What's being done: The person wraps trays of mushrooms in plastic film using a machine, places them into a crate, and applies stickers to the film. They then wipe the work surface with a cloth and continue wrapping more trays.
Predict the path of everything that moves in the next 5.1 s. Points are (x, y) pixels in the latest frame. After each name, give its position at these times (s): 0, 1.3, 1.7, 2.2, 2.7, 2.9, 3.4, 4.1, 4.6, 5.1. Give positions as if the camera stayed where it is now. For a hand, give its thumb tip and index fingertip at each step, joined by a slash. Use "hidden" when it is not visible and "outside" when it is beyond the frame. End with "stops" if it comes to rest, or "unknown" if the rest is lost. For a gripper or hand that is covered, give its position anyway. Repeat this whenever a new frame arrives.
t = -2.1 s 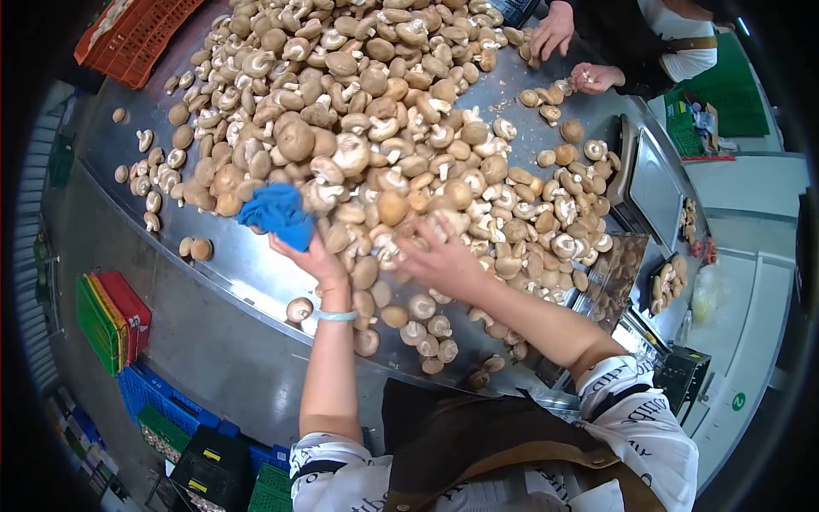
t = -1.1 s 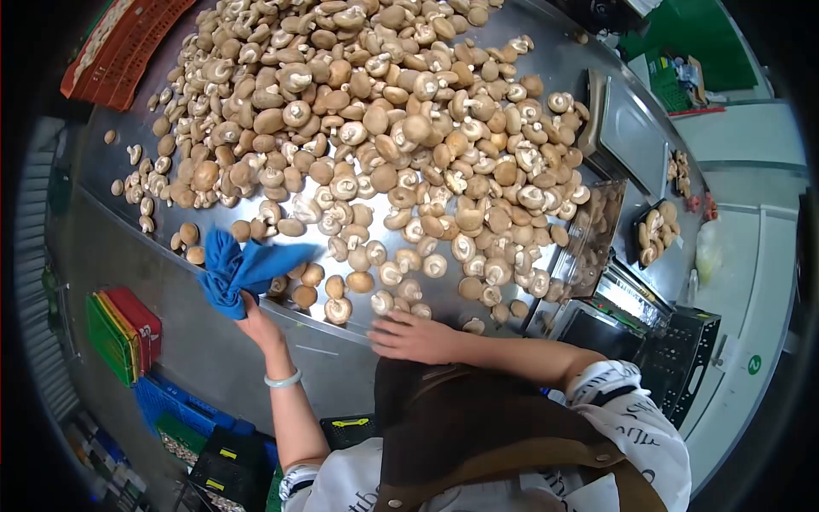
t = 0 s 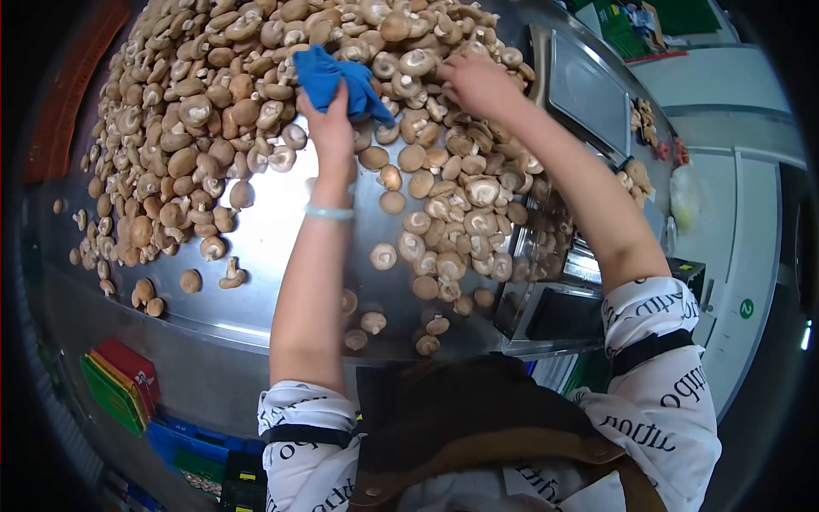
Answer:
blue cloth: (338, 83) (454, 336) (448, 330) (548, 330) stops
black tray of mushrooms: (636, 182) (636, 182) (636, 182) (636, 182) (646, 223) (637, 233) (637, 233) (637, 233) (637, 233) (629, 257)
clear plastic film: hidden (594, 265) (594, 265) (594, 265) (594, 265) (594, 265) (594, 265) (601, 269) (679, 236) (620, 253)
pile of loose mushrooms: (307, 115) (362, 86) stops
left hand: (338, 81)/(319, 76) (455, 363)/(454, 340) (449, 316)/(445, 300) (615, 253)/(610, 226) (652, 228)/(654, 209) (652, 244)/(656, 224) (634, 221)/(619, 201) (601, 265)/(594, 265) (703, 210)/(698, 215) (638, 230)/(628, 224)
right hand: (445, 99)/(443, 86) (471, 308)/(467, 298) (466, 333)/(466, 317) (630, 331)/(627, 315) (682, 244)/(683, 232) (657, 237)/(660, 222) (665, 257)/(666, 242) (641, 283)/(642, 284) (711, 256)/(706, 256) (655, 247)/(643, 247)

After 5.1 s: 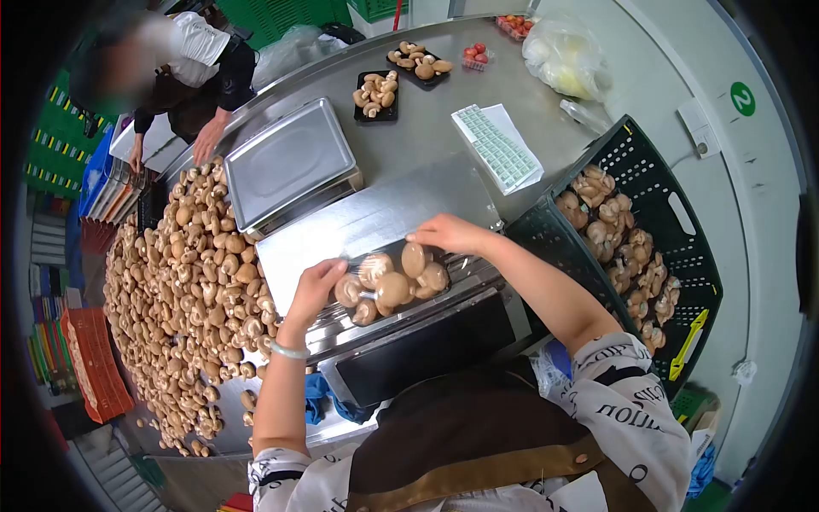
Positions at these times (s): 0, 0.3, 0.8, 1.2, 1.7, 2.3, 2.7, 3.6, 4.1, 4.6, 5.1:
black tray of mushrooms: (390, 280) (397, 302) (432, 358) (433, 359) (460, 361) (479, 466) (632, 258) (600, 180) stops
black tray of mushrooms: (376, 96) (376, 96) (376, 96) (376, 96) (376, 96) (376, 96) (376, 96) (376, 96) (376, 96) (390, 107) (414, 116)
clear plastic film: (390, 278) (397, 298) (428, 323) (414, 300) stops
left hand: (342, 262)/(346, 258) (330, 295)/(335, 315) (388, 350)/(382, 360) (363, 367)/(354, 368) (442, 338)/(449, 320) (506, 481)/(529, 458) (479, 366)/(483, 364) (392, 230)/(395, 221) (391, 124)/(391, 127) (384, 134)/(374, 133) (378, 143)/(371, 136)
right hand: (409, 239)/(418, 241) (431, 256)/(438, 262) (457, 323)/(469, 326) (501, 334)/(505, 327) (497, 352)/(498, 344) (532, 445)/(530, 421) (679, 268)/(663, 244) (609, 140)/(608, 133) (431, 113)/(429, 108) (436, 96)/(433, 92) (452, 106)/(449, 106)

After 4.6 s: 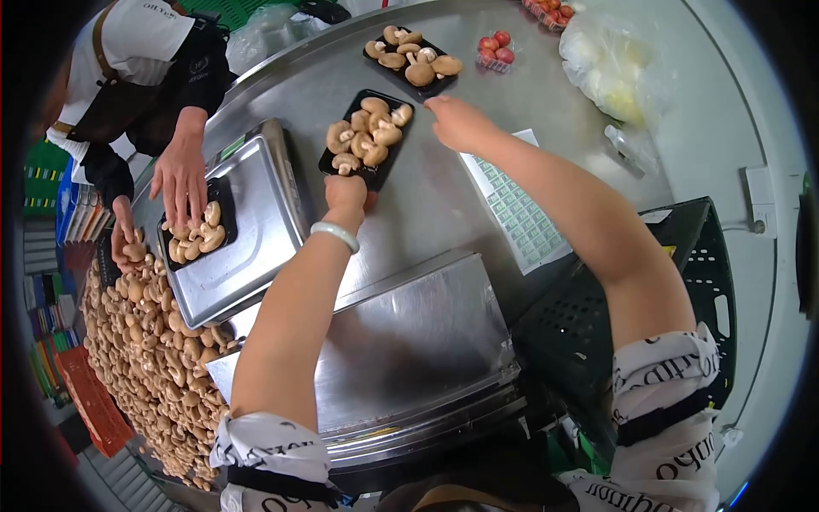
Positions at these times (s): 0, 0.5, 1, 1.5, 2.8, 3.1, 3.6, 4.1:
black tray of mushrooms: (366, 137) (398, 174) (345, 400) (344, 401) (373, 475) outside (422, 472) (453, 464)
clear plastic film: (399, 436) (399, 436) (399, 436) (383, 438) (370, 457) (396, 491) (385, 428) (385, 428)
left hand: (357, 180)/(345, 174) (343, 218)/(331, 205) (305, 421)/(291, 393) (300, 468)/(294, 470) (289, 484)/(302, 478) outside (362, 484)/(354, 482) (404, 465)/(418, 457)
right hand: (436, 124)/(431, 116) (462, 155)/(457, 149) (413, 381)/(405, 362) (469, 434)/(485, 419) (402, 465)/(414, 451) outside/(452, 504) (467, 451)/(474, 441) (513, 445)/(514, 439)

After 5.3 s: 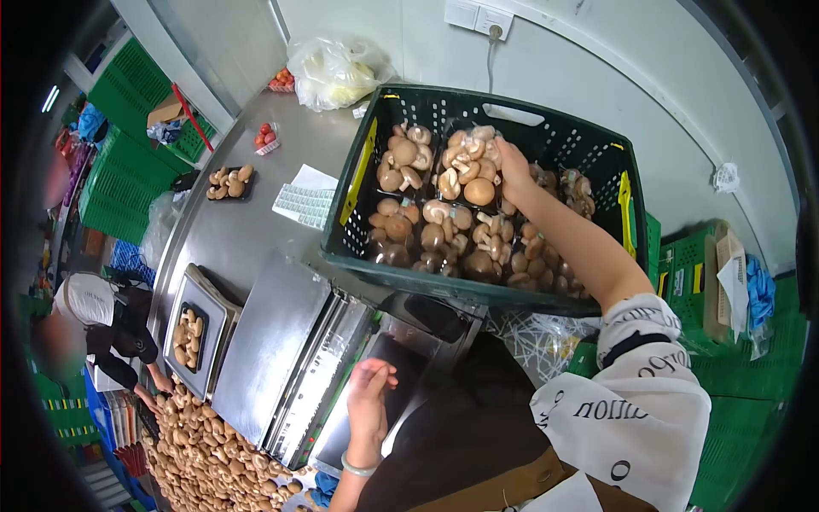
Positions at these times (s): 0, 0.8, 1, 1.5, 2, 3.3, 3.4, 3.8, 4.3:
black tray of mushrooms: (468, 165) hidden hidden hidden (452, 170) stops
black tray of mushrooms: (188, 338) (188, 338) (188, 338) (195, 343) (263, 372) (276, 376) (284, 382) (288, 426) (373, 418)
clear plastic film: (311, 378) (311, 378) (311, 378) (311, 378) (311, 378) (283, 370) (291, 376) (292, 413) (321, 384)
left hand: (385, 370)/(384, 367) (177, 394)/(183, 389) (174, 369)/(180, 369) (182, 366)/(177, 367) (250, 413)/(238, 407) (238, 387)/(247, 389) (245, 395)/(255, 396) (240, 444)/(261, 451) (331, 438)/(330, 441)
right hand: (499, 138)/(489, 142) (267, 201)/(263, 197) (190, 306)/(191, 298) (196, 318)/(194, 307) (280, 340)/(272, 324) (252, 346)/(265, 338) (260, 353)/(272, 343) (257, 384)/(276, 379) (366, 377)/(378, 368)

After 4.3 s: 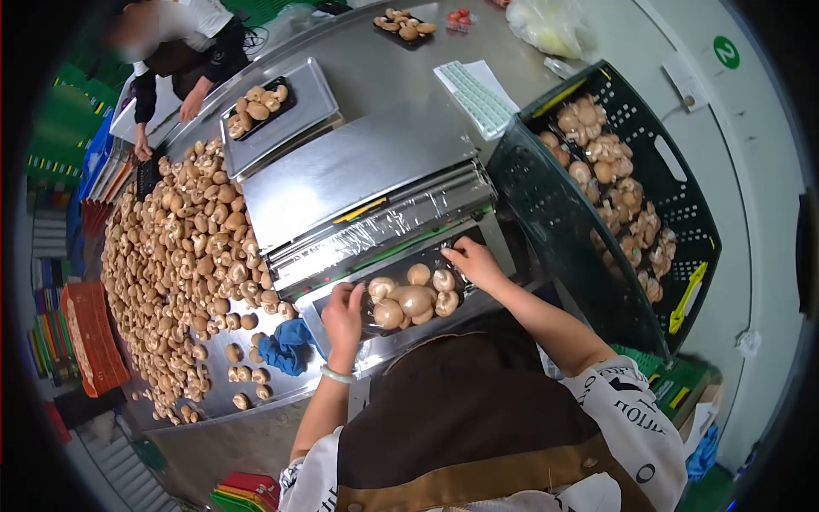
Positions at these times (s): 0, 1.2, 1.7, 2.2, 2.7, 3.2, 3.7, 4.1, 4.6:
black tray of mushrooms: (412, 296) (507, 396) (650, 233) (634, 193) hidden hidden hidden (639, 193) (639, 193)
black tray of mushrooms: (258, 109) (258, 109) (258, 109) (258, 109) (258, 109) (268, 106) (330, 143) (344, 173) (344, 173)
clear plastic film: (381, 230) (381, 230) (381, 230) (381, 230) (381, 230) (381, 230) (381, 230) (381, 230) (367, 219)
left hand: (358, 288)/(351, 292) (511, 370)/(528, 337) (532, 289)/(536, 285) (483, 249)/(483, 248) (218, 139)/(226, 143) (235, 110)/(240, 120) (284, 151)/(288, 156) (276, 234)/(275, 235) (267, 241)/(273, 255)
right hand: (444, 252)/(454, 253) (512, 370)/(492, 370) (670, 227)/(662, 209) (646, 197)/(647, 203) (522, 67)/(519, 61) (287, 82)/(294, 79) (369, 126)/(370, 116) (428, 168)/(431, 151) (453, 166)/(457, 180)

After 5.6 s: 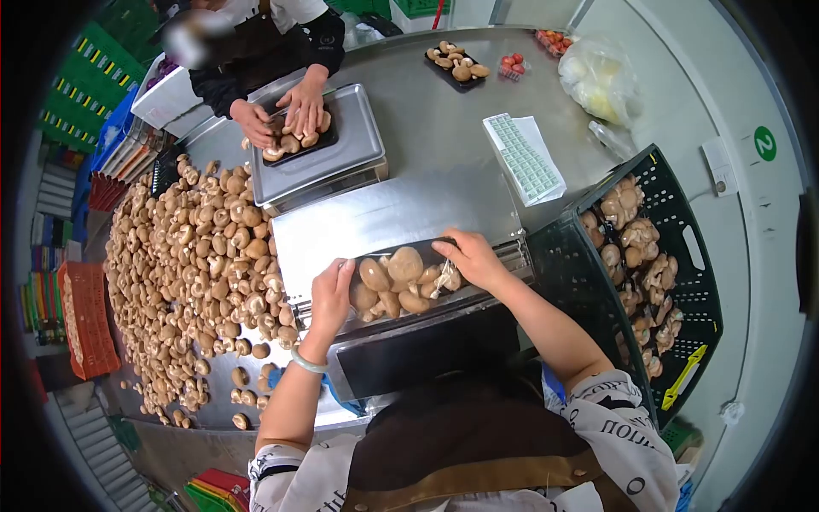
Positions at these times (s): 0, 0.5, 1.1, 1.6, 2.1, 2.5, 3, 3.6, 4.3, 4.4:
black tray of mushrooms: (403, 282) (438, 376) (447, 375) (490, 368) (550, 466) (671, 349) (664, 307) hidden hidden hidden
clear plastic film: (403, 279) (425, 327) (443, 296) (443, 296) (443, 296) (443, 296) (443, 296) (443, 296) hidden hidden
left hand: (348, 262)/(350, 269) (386, 349)/(385, 359) (369, 366)/(363, 365) (467, 352)/(475, 324) (546, 454)/(564, 428) (551, 386)/(557, 381) (571, 357)/(573, 356) (453, 300)/(459, 299) (252, 134)/(260, 144) (258, 129)/(264, 141)
right hand: (436, 244)/(442, 240) (471, 330)/(474, 328) (512, 345)/(516, 338) (506, 361)/(508, 352) (564, 422)/(552, 410) (687, 352)/(689, 330) (681, 303)/(685, 310) (690, 259)/(695, 251) (353, 129)/(353, 123) (336, 122)/(337, 113)

